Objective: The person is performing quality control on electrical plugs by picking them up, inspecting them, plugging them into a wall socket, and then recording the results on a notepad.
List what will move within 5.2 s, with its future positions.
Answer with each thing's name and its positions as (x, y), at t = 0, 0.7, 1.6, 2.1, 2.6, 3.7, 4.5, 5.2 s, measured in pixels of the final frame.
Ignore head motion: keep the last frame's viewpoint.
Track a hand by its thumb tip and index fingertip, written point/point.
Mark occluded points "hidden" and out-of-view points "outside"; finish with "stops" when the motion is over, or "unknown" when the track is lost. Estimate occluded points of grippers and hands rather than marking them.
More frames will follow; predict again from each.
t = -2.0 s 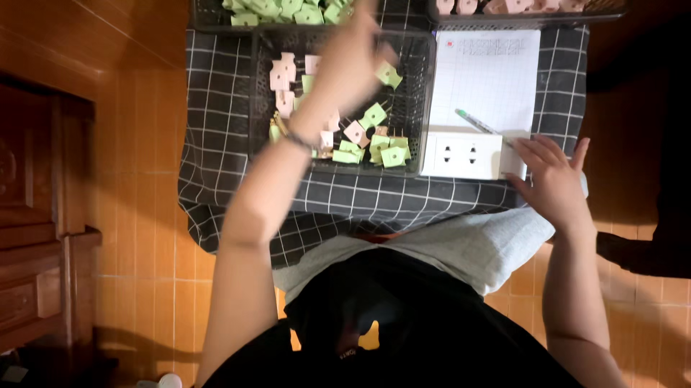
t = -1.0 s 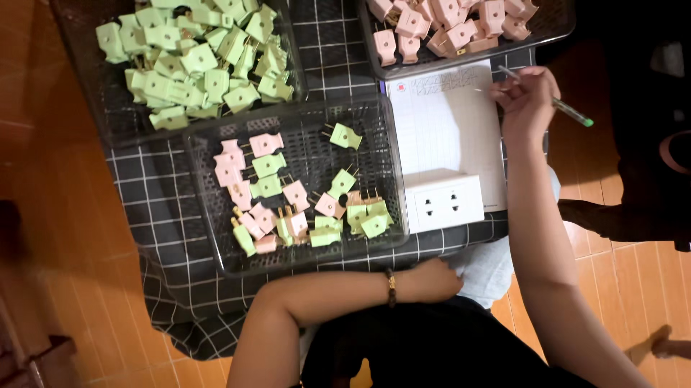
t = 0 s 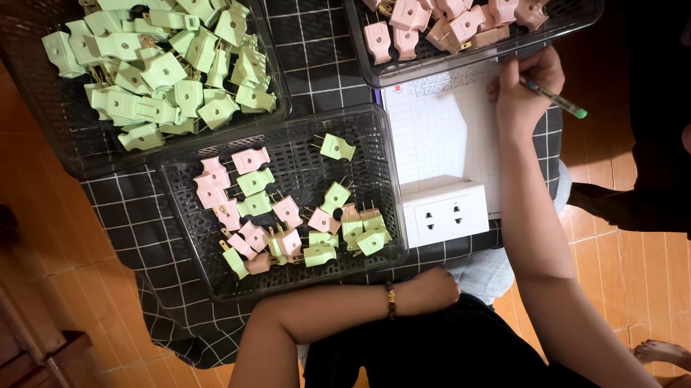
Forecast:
pen with green cap: (543, 92) (545, 95) (405, 217) (452, 271) hidden hidden hidden hidden
green electrical plug: (336, 195) (336, 195) (336, 195) (339, 195) (403, 264) (455, 307) (460, 307) (473, 332)
left hand: (450, 293)/(443, 296) (448, 291)/(441, 295) (441, 288)/(438, 287) outside outside (405, 327)/(423, 368) (433, 369)/(436, 387) outside
right hand: (511, 53)/(520, 76) (504, 65)/(518, 84) (404, 201)/(387, 185) (355, 193)/(334, 188) (439, 307)/(419, 293) (522, 383)/(534, 347) (501, 357)/(529, 323) outside/(529, 336)

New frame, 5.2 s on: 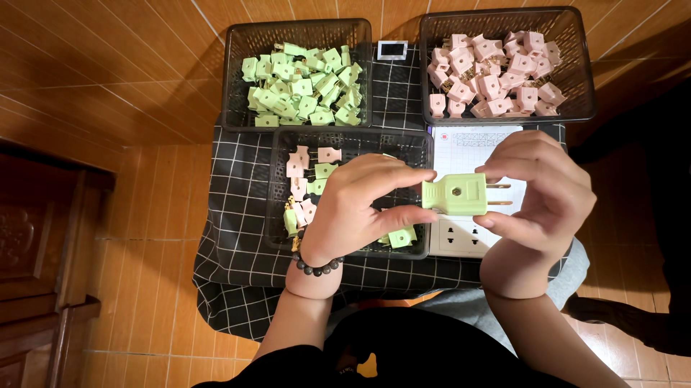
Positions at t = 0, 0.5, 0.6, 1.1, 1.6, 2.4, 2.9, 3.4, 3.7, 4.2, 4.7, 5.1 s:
green electrical plug: (457, 194) (444, 192) (445, 196) (459, 186) (447, 180) (448, 182) (454, 188) (460, 185) (456, 178) (461, 191) (444, 197) (443, 193)
left hand: (433, 221)/(430, 177) (444, 212)/(442, 170) (444, 213)/(449, 176) (455, 218)/(450, 165) (442, 192)/(445, 158) (436, 193)/(442, 149) (443, 215)/(437, 166) (443, 207)/(441, 159) (441, 203)/(437, 156) (441, 214)/(439, 163) (436, 209)/(443, 169) (435, 219)/(430, 167)
right hand: (477, 212)/(485, 172) (456, 195)/(465, 160) (449, 189)/(457, 160) (448, 209)/(464, 175) (461, 198)/(477, 160) (450, 204)/(476, 173) (467, 214)/(474, 171) (478, 198)/(487, 162) (469, 193)/(480, 155) (470, 203)/(485, 171) (455, 225)/(472, 187) (457, 210)/(470, 175)

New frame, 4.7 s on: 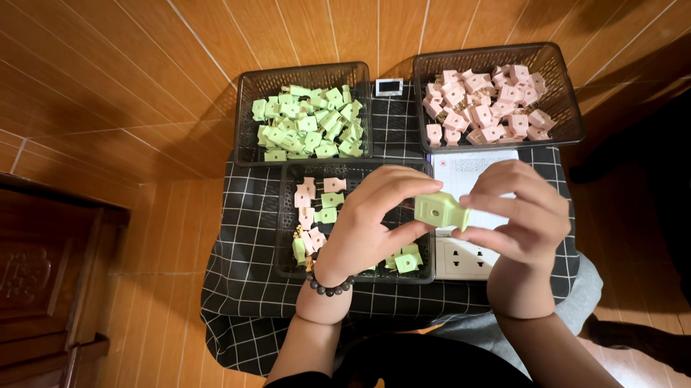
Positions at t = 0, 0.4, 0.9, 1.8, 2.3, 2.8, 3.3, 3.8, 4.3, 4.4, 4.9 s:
green electrical plug: (441, 210) (440, 207) (425, 204) (437, 189) (434, 194) (439, 199) (434, 198) (438, 202) (434, 193) stops
left hand: (435, 223)/(437, 185) (433, 231)/(426, 184) (438, 224)/(430, 189) (426, 199)/(429, 158) (439, 215)/(434, 177) (426, 206)/(426, 172) (422, 198)/(425, 164) (430, 218)/(418, 186) (413, 201)/(418, 176) (417, 204)/(419, 183) (408, 194)/(412, 188)
right hand: (454, 237)/(466, 201) (454, 223)/(464, 190) (435, 203)/(438, 175) (443, 197)/(457, 184) (431, 200)/(453, 172) (457, 211)/(461, 196) (450, 213)/(452, 190) (449, 214)/(450, 199) (448, 197)/(452, 181) (450, 196)/(456, 180) (446, 199)/(456, 185)

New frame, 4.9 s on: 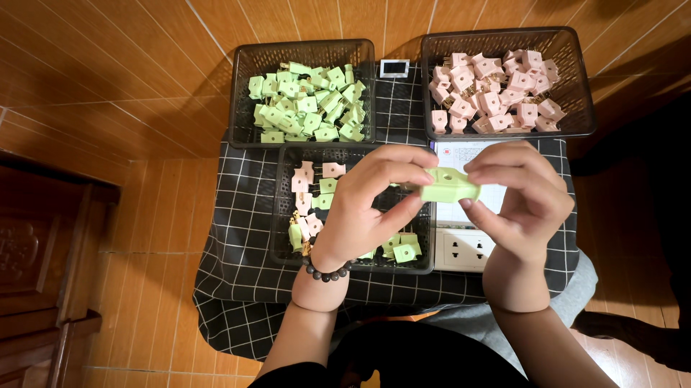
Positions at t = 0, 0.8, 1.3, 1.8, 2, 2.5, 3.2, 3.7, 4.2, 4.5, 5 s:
green electrical plug: (449, 185) (441, 186) (450, 189) (448, 200) (450, 198) (452, 220) hidden hidden (476, 244) stops
left hand: (423, 188)/(429, 183) (438, 211)/(428, 165) (441, 206)/(435, 175) (449, 215)/(451, 184) (450, 207)/(452, 170) (464, 243)/(455, 202) (464, 245)/(462, 229) (458, 234)/(454, 235) (480, 239)/(472, 251) (489, 238)/(503, 215) (466, 233)/(470, 222)
right hand: (461, 194)/(473, 180) (467, 186)/(455, 172) (485, 184)/(471, 180) (464, 175)/(430, 177) (479, 216)/(429, 190) (478, 247)/(484, 219) (448, 267)/(467, 218) (448, 263)/(466, 221) (459, 262)/(475, 227) (458, 258)/(479, 213) (459, 264)/(474, 220)

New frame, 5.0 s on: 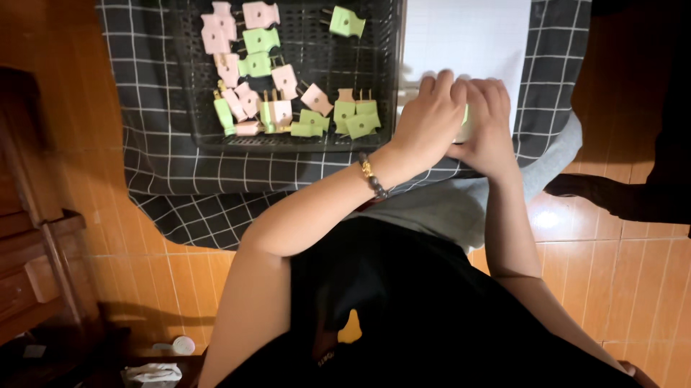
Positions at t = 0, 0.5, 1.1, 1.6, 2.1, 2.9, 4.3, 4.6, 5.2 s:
pen with green cap: hidden hidden (470, 81) (611, 55) outside outside (428, 75) (428, 75) hidden
green electrical plug: (462, 114) (378, 76) hidden hidden hidden hidden hidden hidden hidden
pink electrical plug: (316, 99) (316, 99) (316, 99) (316, 99) (316, 99) (316, 99) (316, 99) (319, 86) (382, 112)
left hand: (446, 104)/(453, 89) (389, 109)/(387, 65) (425, 218)/(462, 196) (407, 215)/(401, 215) (408, 219)/(404, 221) (406, 215)/(401, 219) (418, 203)/(415, 203) (418, 206)/(416, 208) (344, 138)/(292, 45)
right hand: (432, 144)/(458, 85) (435, 154)/(471, 83) (499, 121)/(493, 93) (575, 31)/(584, 23) outside outside (310, 97)/(313, 78) (318, 100)/(320, 74) (378, 144)/(371, 86)

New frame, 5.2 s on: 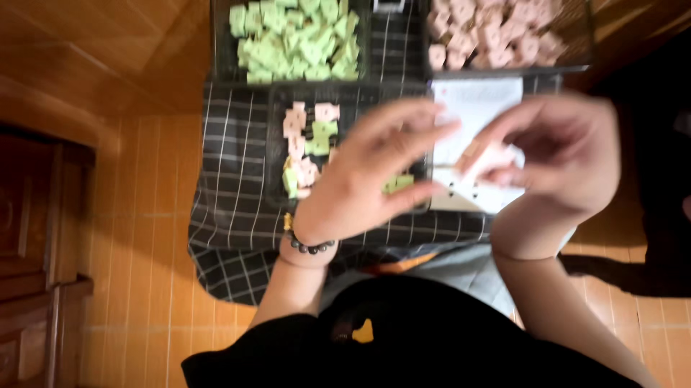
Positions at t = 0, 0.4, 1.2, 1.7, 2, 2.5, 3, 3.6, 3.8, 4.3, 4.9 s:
pink electrical plug: (491, 164) (481, 133) (474, 112) (466, 116) (475, 111) (467, 116) (466, 106) (470, 111) (471, 99) (474, 100) (467, 112)
left hand: (446, 186)/(451, 125) (461, 148)/(474, 110) (459, 139)/(456, 88) (447, 122)/(463, 79) (454, 135)/(458, 81) (473, 134)/(477, 93) (466, 112)/(472, 76) (465, 124)/(466, 78) (459, 112)/(461, 73) (457, 116)/(455, 91) (437, 102)/(458, 80)
right hand: (488, 183)/(480, 150) (486, 171)/(494, 116) (490, 129)/(492, 101) (476, 147)/(489, 114) (491, 121)/(499, 95) (464, 111)/(453, 88) (479, 111)/(474, 80) (482, 125)/(480, 88) (484, 120)/(495, 75) (480, 122)/(488, 91) (484, 129)/(494, 104)

